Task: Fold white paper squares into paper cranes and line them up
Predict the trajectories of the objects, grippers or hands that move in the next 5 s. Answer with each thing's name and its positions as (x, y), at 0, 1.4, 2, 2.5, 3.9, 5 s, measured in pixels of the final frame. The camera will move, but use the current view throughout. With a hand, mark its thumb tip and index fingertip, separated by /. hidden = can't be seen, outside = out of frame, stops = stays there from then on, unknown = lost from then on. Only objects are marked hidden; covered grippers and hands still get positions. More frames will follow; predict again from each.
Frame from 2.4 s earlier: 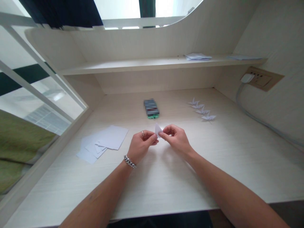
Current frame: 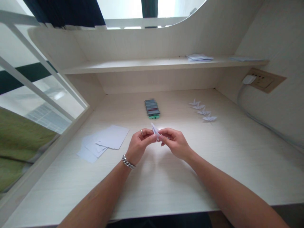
partly folded white paper crane: (156, 132) (160, 141) stops
left hand: (157, 136)/(155, 136) (160, 139)/(158, 139) (159, 138)/(158, 136) (159, 137)/(158, 136) (159, 139)/(159, 131) (160, 138)/(158, 132)

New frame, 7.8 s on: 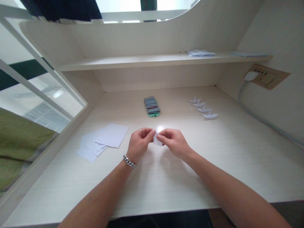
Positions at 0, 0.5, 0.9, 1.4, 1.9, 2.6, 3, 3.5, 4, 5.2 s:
partly folded white paper crane: (158, 139) (157, 137) (156, 138) (155, 135) (154, 141) (158, 137) (158, 139) (158, 140) (157, 138) (154, 133)
left hand: (157, 132)/(155, 134) (158, 135)/(156, 138) (156, 133)/(153, 137) (157, 134)/(155, 139) (156, 133)/(153, 137) (155, 131)/(157, 130) (155, 132)/(156, 132) (155, 133)/(155, 132) (154, 132)/(154, 131) (155, 132)/(151, 126)
right hand: (156, 137)/(157, 140) (154, 140)/(158, 144) (153, 141)/(159, 147) (155, 135)/(157, 142) (155, 139)/(158, 145) (158, 134)/(157, 138) (158, 135)/(157, 138) (158, 136)/(156, 138) (157, 137)/(156, 133) (156, 137)/(163, 135)

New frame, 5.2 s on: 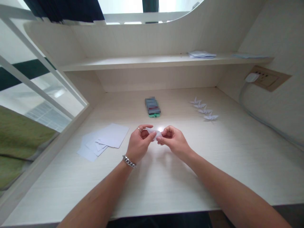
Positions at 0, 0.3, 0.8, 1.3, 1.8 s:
left hand: (156, 132)/(152, 127) (156, 131)/(149, 125) (160, 136)/(153, 128) stops

